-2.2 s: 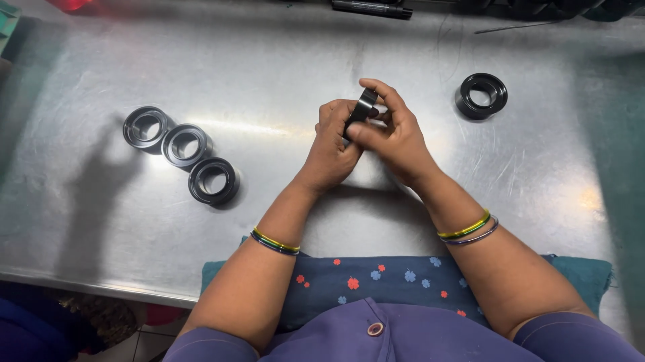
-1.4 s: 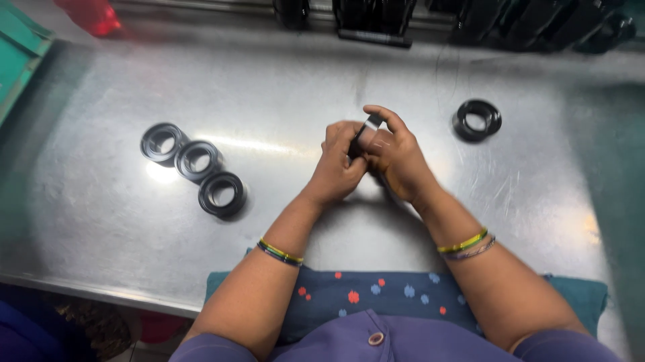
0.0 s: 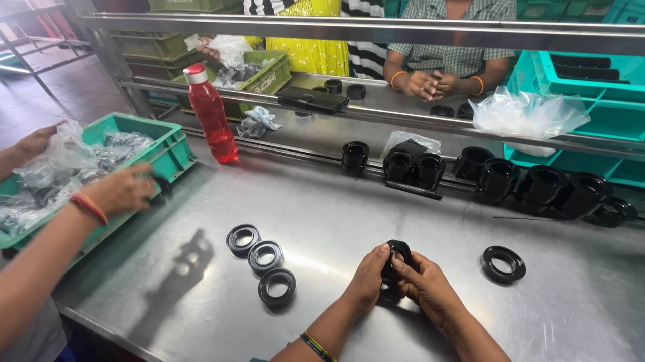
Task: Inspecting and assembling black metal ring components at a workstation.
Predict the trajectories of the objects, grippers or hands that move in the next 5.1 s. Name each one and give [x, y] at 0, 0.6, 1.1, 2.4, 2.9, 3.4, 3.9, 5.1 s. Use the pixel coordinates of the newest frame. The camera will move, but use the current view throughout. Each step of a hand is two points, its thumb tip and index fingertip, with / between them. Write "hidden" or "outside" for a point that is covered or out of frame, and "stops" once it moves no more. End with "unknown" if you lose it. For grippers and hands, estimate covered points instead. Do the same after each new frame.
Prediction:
black metal ring: [395, 259] [382, 251] [389, 261] [385, 269] [478, 253] [538, 269] stops
black metal ring: [265, 256] [265, 256] [265, 256] [265, 256] [278, 260] [364, 252] [398, 270] [400, 269]
left hand: [385, 244]/[398, 260] [365, 237]/[382, 250] [369, 249]/[387, 255] [360, 246]/[392, 248] [339, 252]/[307, 234] [375, 271]/[362, 259] [400, 292]/[405, 271] [400, 292]/[409, 270]
right hand: [393, 262]/[392, 261] [406, 252]/[392, 258] [419, 264]/[410, 262] [387, 293]/[386, 270] [469, 269]/[473, 259] [429, 266]/[431, 256] [416, 257]/[391, 273] [416, 259]/[398, 261]

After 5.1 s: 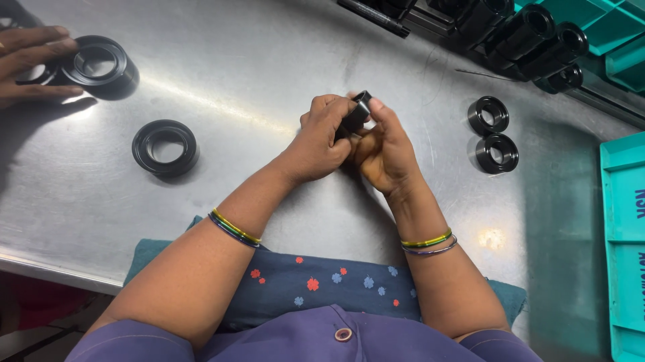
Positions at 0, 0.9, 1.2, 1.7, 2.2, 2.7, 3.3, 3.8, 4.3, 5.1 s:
black metal ring: [356, 113] [317, 130] [421, 112] [456, 115] stops
black metal ring: [98, 63] [98, 63] [118, 70] [292, 95] [351, 118] [366, 115] [364, 119] [369, 116] [370, 116] [359, 124]
left hand: [346, 140]/[362, 113] [297, 72]/[278, 82] [240, 77]/[180, 43] [311, 101]/[299, 97] [344, 139]/[354, 118] [345, 138]/[360, 108] [343, 143]/[360, 108] [344, 146]/[363, 111] [347, 146]/[367, 116] [332, 90]/[366, 125]
right hand: [377, 101]/[348, 102] [348, 127]/[336, 136] [408, 119]/[422, 111] [350, 123]/[349, 118] [383, 98]/[338, 118] [365, 116]/[364, 82] [380, 99]/[354, 112] [378, 107]/[358, 104] [367, 116]/[364, 95] [373, 108]/[361, 124]

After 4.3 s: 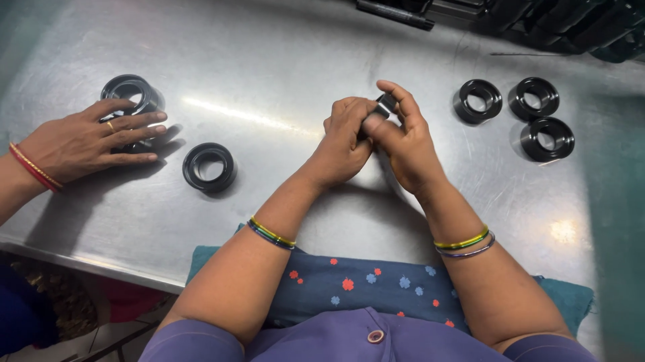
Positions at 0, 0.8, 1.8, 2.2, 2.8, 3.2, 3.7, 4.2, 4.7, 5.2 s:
black metal ring: [379, 113] [371, 121] [397, 100] [443, 77] [471, 83] stops
black metal ring: [128, 97] [128, 97] [128, 97] [135, 97] [276, 79] [353, 108] [365, 112] [365, 112] [360, 111] [340, 123]
left hand: [365, 143]/[381, 112] [344, 91]/[381, 121] [266, 72]/[232, 55] [219, 96]/[158, 83] [295, 88]/[281, 85] [361, 124]/[361, 105] [366, 141]/[372, 118] [365, 143]/[375, 113] [363, 125]/[366, 114] [297, 78]/[285, 82]
right hand: [380, 113]/[377, 92] [388, 104]/[378, 120] [390, 123]/[385, 105] [431, 99]/[433, 79] [395, 111]/[397, 98] [389, 99]/[369, 104] [375, 111]/[363, 101] [380, 104]/[364, 100] [388, 100]/[372, 108] [347, 138]/[343, 139]

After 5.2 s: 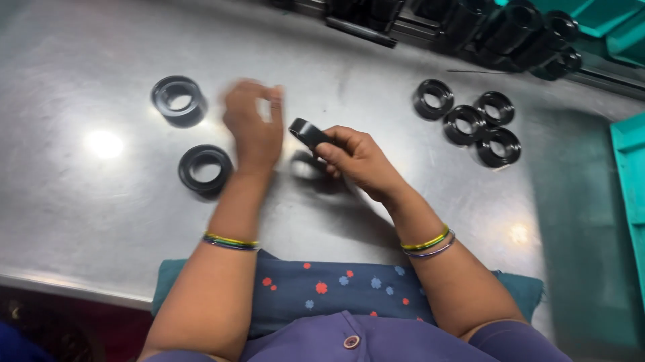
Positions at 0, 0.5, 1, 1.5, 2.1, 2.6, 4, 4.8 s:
black metal ring: [433, 99] [434, 98] [479, 97] stops
black metal ring: [178, 100] [275, 99] [315, 119] [343, 138] [348, 130] [350, 132] [352, 138] [363, 121]
black metal ring: [311, 137] [391, 95] [434, 106] [446, 106] stops
left hand: [270, 94]/[259, 98] [293, 128]/[273, 113] [323, 114]/[322, 119] [342, 153]/[352, 129] [348, 151]/[355, 131] [345, 156]/[357, 129] [327, 112]/[343, 136] [326, 122]/[305, 101]
right hand: [320, 150]/[317, 152] [392, 119]/[397, 101] [399, 107]/[409, 99] [363, 132]/[354, 129] [346, 129]/[344, 107] [368, 110]/[345, 115] [346, 137]/[350, 130] [350, 140]/[352, 123]

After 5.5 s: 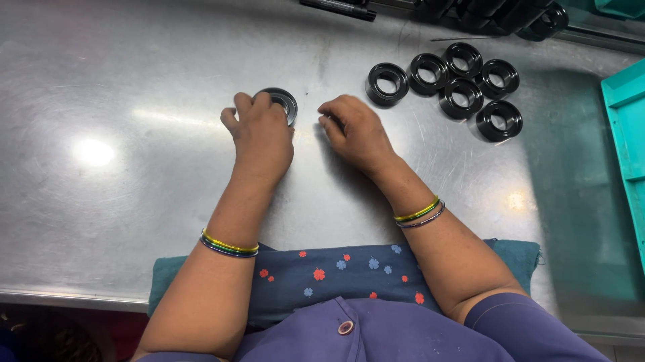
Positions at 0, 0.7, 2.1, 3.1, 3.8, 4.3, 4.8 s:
black metal ring: [275, 108] [320, 103] [308, 102] [435, 119] [445, 150] [475, 176] [475, 176]
black metal ring: [387, 83] [387, 83] [387, 83] [415, 75] [418, 110] [434, 138] [434, 138]
left hand: [292, 132]/[278, 120] [325, 135]/[329, 108] [309, 116]/[316, 104] [304, 83]/[312, 95] [302, 92]/[306, 99] [266, 97]/[268, 102] [244, 87]/[241, 91]
right hand: [321, 122]/[322, 115] [315, 116]/[316, 90] [334, 100]/[320, 112] [381, 119]/[383, 89] [430, 110]/[427, 81] outside outside

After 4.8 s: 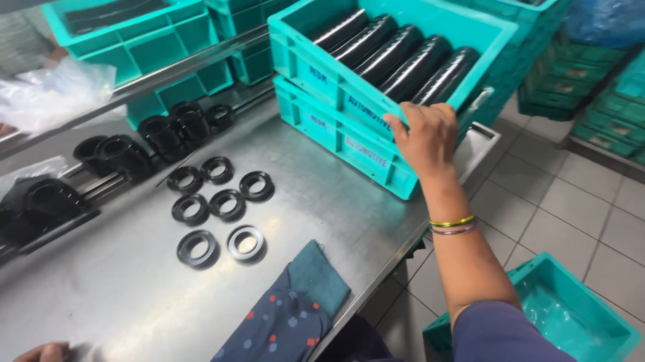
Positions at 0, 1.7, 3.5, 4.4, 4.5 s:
teal plastic crate: [388, 65] [372, 39] hidden [405, 58] [399, 58]

